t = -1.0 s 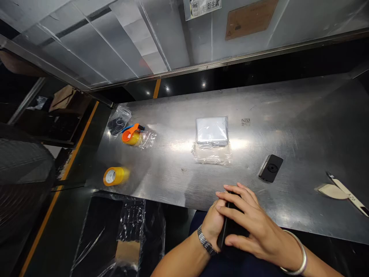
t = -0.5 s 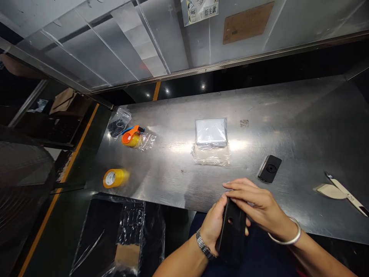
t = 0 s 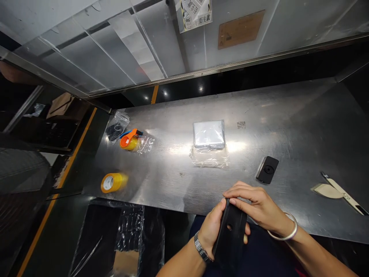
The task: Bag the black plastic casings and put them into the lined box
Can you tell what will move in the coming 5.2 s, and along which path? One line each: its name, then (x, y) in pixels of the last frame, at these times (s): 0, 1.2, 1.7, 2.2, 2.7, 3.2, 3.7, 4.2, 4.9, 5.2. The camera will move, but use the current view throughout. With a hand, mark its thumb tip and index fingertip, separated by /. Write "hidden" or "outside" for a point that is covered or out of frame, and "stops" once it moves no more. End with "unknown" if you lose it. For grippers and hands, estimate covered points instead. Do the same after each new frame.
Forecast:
long black plastic casing: (231, 232) (205, 197) (206, 197) (213, 208) (221, 219) (224, 220) (222, 216) (226, 219) (229, 215) (231, 216)
left hand: (221, 196)/(247, 229) (188, 180)/(201, 172) (197, 187)/(208, 178) unknown
right hand: (231, 199)/(224, 198) (216, 227)/(207, 219) (205, 228)/(209, 190) (232, 179)/(231, 159) (239, 270)/(217, 251) (241, 255)/(217, 241) (238, 241)/(216, 233) (229, 215)/(232, 185) (243, 218)/(233, 201) (232, 227)/(229, 203)

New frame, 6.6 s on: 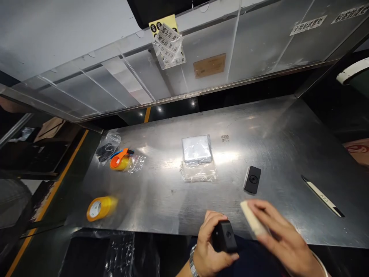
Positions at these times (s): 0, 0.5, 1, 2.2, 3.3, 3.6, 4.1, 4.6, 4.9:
long black plastic casing: (225, 237) (225, 253) (224, 254) (222, 243) (214, 250) (217, 249) (217, 253) (219, 248) (222, 247)
beige wedge sponge: (254, 219) (237, 247) (234, 243) (232, 201) stops
left hand: (240, 258)/(229, 221) outside/(232, 238) outside/(231, 240) (223, 250)/(212, 223) outside/(220, 234) outside/(223, 239) outside/(228, 252) outside/(217, 228) (222, 274)/(210, 228)
right hand: (259, 230)/(249, 206) (248, 268)/(225, 245) (245, 267)/(223, 245) (213, 228)/(214, 243) (222, 250)/(222, 261) (221, 252)/(221, 258) (219, 261)/(214, 272) unknown

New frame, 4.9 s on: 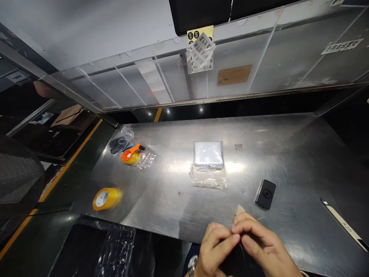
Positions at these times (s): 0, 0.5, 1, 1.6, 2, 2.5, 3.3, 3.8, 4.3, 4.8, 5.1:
long black plastic casing: (239, 260) (217, 232) (211, 214) (215, 214) (211, 216) stops
clear plastic bag: hidden hidden hidden (211, 177) (208, 175) (209, 176) (219, 218) (225, 229) (228, 215) (200, 202) (199, 200)
left hand: outside/(237, 236) (199, 206)/(213, 205) (214, 207)/(205, 198) (212, 204)/(206, 193) (200, 179)/(195, 171) (202, 188)/(204, 189) (217, 208)/(216, 211) (218, 216)/(217, 221) (216, 216)/(212, 215) (200, 200)/(198, 200) (200, 197)/(197, 197)
right hand: (241, 234)/(234, 235) (224, 227)/(215, 215) (215, 219)/(217, 224) (206, 182)/(203, 173) (211, 169)/(211, 162) (209, 186)/(206, 183) (224, 211)/(223, 208) (236, 221)/(239, 229) (242, 204)/(231, 202) (204, 209)/(203, 209) (203, 204)/(205, 206)

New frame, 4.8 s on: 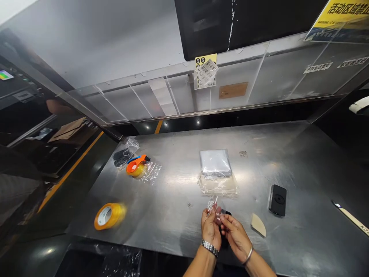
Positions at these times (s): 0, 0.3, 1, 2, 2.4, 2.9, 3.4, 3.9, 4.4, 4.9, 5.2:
long black plastic casing: (225, 229) (225, 229) (225, 229) (223, 231) (231, 233) (226, 242) (229, 243) (231, 256) (242, 250) (250, 251) (246, 254)
clear plastic bag: (214, 210) (213, 209) (216, 206) (212, 205) (219, 204) (221, 208) (219, 188) (223, 207) (236, 213) (205, 201) (224, 227)
left hand: (215, 208)/(212, 209) (213, 206)/(210, 206) (217, 216)/(218, 217) (204, 204)/(204, 201) (208, 205)/(208, 204) (216, 204)/(217, 209) (210, 197)/(210, 193) (216, 209)/(217, 207) (227, 220)/(229, 214) (205, 206)/(209, 198) (229, 241)/(232, 238)
right hand: (220, 217)/(219, 218) (218, 212)/(220, 215) (218, 214)/(219, 217) (223, 227)/(228, 226) (234, 231)/(236, 236) (229, 236)/(222, 240) (236, 245)/(229, 231) (240, 258)/(233, 241) (249, 251)/(246, 240) (261, 254)/(257, 243) (256, 258)/(252, 247)

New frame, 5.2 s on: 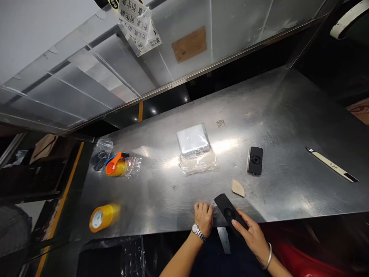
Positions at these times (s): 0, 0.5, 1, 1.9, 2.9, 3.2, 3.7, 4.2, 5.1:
long black plastic casing: (231, 214) (222, 205) (214, 197) (224, 216) (223, 205) (223, 203) (221, 200) (218, 199) (212, 212)
clear plastic bag: (207, 199) (197, 193) (204, 199) (210, 188) (214, 181) (212, 181) (209, 179) (206, 176) (209, 182)
left hand: (212, 210)/(215, 206) (194, 189)/(195, 194) (201, 196)/(200, 193) (207, 193)/(208, 194) (209, 191)/(212, 190) (211, 188)/(212, 189) (208, 184)/(209, 185) (207, 184)/(209, 192) (204, 189)/(208, 195)
right hand: (234, 219)/(233, 210) (224, 209)/(223, 202) (214, 199)/(214, 193) (228, 221)/(226, 210) (225, 209)/(226, 202) (224, 208)/(226, 199) (221, 203)/(223, 198) (219, 202)/(220, 196) (225, 209)/(220, 200)

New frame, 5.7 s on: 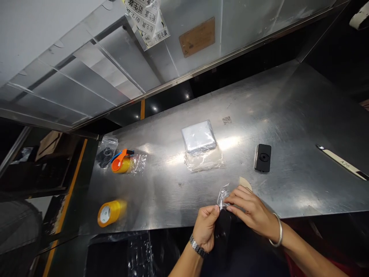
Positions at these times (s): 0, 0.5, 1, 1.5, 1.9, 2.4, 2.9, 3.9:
long black plastic casing: (223, 229) (223, 238) (226, 246) (226, 250) (226, 247) (223, 251) (221, 253) (220, 249)
clear plastic bag: (223, 197) (225, 203) (230, 206) (235, 207) (234, 203) (226, 202) (225, 208) (222, 208)
left hand: (220, 205)/(227, 215) (222, 212)/(228, 224) (219, 215)/(226, 213) (218, 221)/(225, 222) (222, 226)/(217, 207) (220, 225)/(220, 211) (215, 226)/(218, 216) (213, 225)/(217, 221)
right hand: (230, 205)/(224, 204) (231, 208)/(234, 215) (240, 227)/(236, 229) (241, 240)/(237, 242) (241, 223)/(240, 229) (237, 225)/(236, 232) (237, 232)/(234, 236) (232, 225)/(226, 222)

